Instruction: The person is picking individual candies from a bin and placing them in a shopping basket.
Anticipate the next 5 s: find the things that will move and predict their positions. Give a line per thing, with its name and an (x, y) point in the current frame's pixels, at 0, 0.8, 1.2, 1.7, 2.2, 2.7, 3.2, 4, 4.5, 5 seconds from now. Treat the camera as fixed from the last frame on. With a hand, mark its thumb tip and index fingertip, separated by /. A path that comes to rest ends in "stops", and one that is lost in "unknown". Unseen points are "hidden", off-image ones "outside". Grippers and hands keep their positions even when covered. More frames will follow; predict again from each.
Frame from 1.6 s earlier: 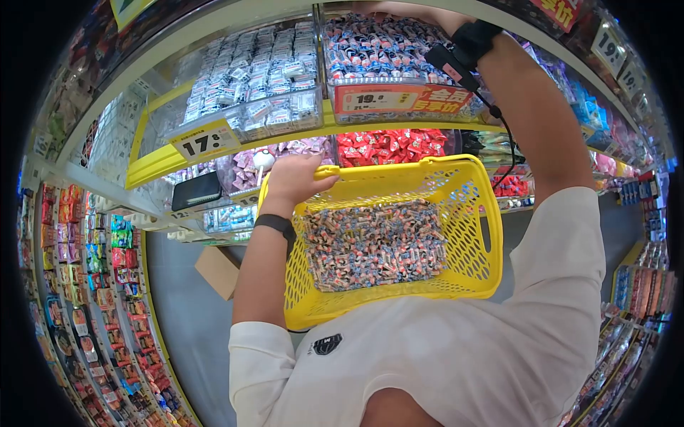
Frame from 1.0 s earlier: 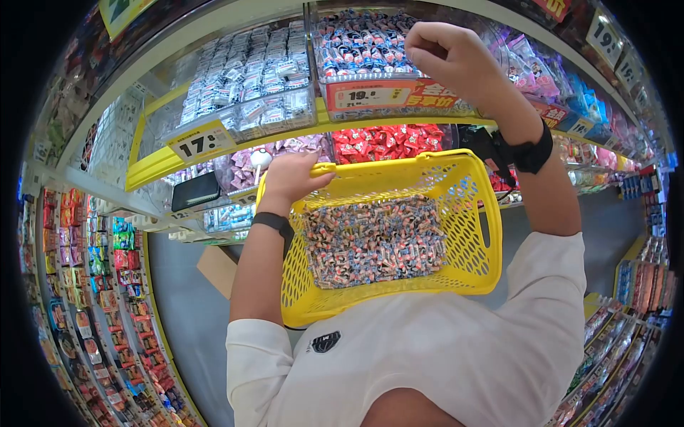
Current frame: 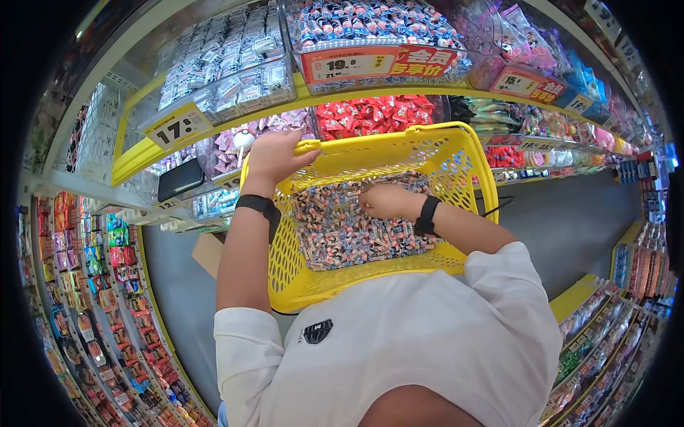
small bunch of wrapped candies: hidden (363, 209) (357, 193) (399, 151) (431, 8) outside hidden hidden hidden hidden
right hand: (369, 209)/(367, 207) (373, 216)/(366, 212) (359, 197)/(358, 192) (387, 138)/(381, 132) (422, 19)/(419, 14) outside outside outside outside (414, 108)/(424, 105)

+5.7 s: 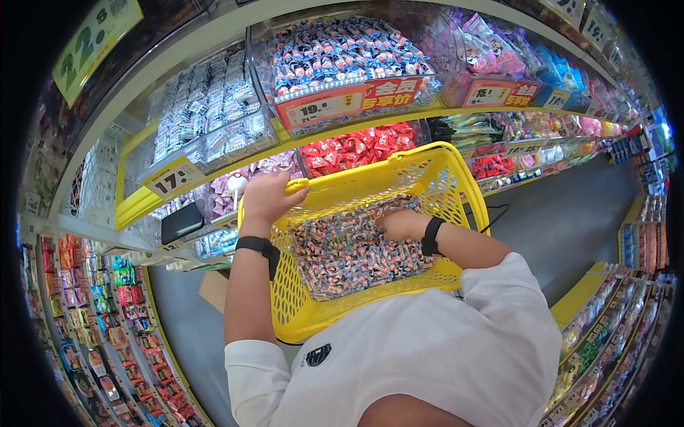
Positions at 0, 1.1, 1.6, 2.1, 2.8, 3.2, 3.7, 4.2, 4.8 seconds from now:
small bunch of wrapped candies: hidden hidden (366, 204) (380, 113) hidden hidden hidden hidden hidden
right hand: (387, 233)/(380, 224) (387, 220)/(383, 216) (365, 212)/(363, 206) (377, 114)/(372, 103) (320, 4)/(328, 11) (294, 8)/(303, 11) (273, 22)/(281, 22) (272, 24)/(280, 23) (281, 21)/(290, 18)

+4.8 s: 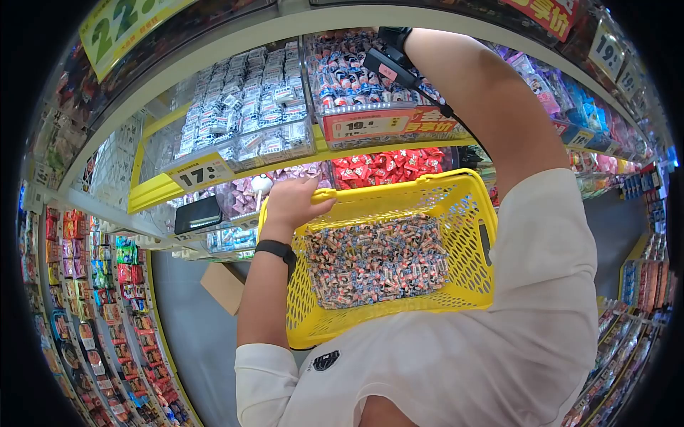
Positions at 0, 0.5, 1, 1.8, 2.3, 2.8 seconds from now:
small bunch of wrapped candies: hidden hidden hidden hidden (381, 264) (373, 251)
right hand: (329, 25)/(337, 25) (363, 28)/(370, 27) (404, 125)/(412, 123) (388, 270)/(382, 263) (383, 275)/(378, 268) (373, 258)/(371, 250)

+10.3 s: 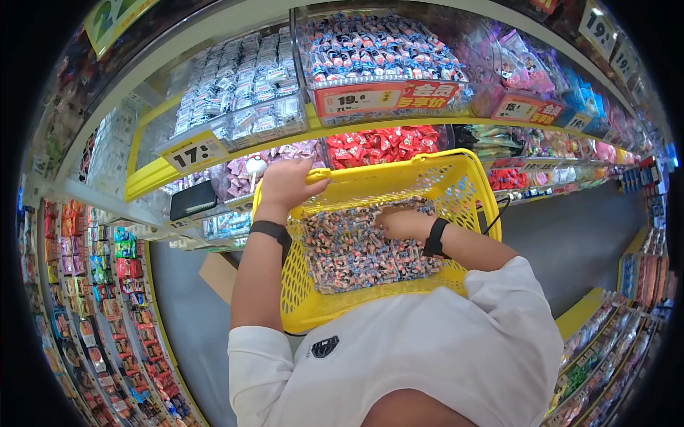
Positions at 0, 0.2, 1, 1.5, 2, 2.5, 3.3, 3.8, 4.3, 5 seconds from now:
small bunch of wrapped candies: hidden hidden (370, 223) (376, 184) (393, 36) hidden hidden hidden hidden hidden
right hand: (386, 232)/(380, 225) (392, 240)/(380, 230) (369, 231)/(368, 224) (366, 188)/(357, 179) (392, 51)/(381, 40) (367, 3)/(361, 4) (313, 2)/(316, 2) (314, 3)/(317, 4) (329, 8)/(334, 9) (393, 154)/(401, 151)

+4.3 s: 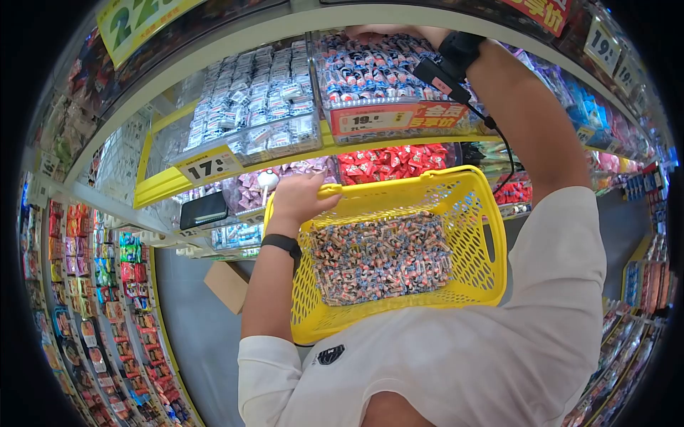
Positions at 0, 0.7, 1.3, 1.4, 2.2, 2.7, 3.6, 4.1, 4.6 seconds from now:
small bunch of wrapped candies: hidden hidden hidden hidden hidden (387, 240) (410, 155) (397, 39) hidden
right hand: (343, 25)/(347, 26) (406, 175)/(413, 172) (397, 242)/(393, 235) (403, 248)/(394, 238) (408, 250)/(399, 247) (395, 250)/(392, 244) (412, 159)/(401, 152) (399, 32)/(388, 33) (359, 3)/(359, 6)

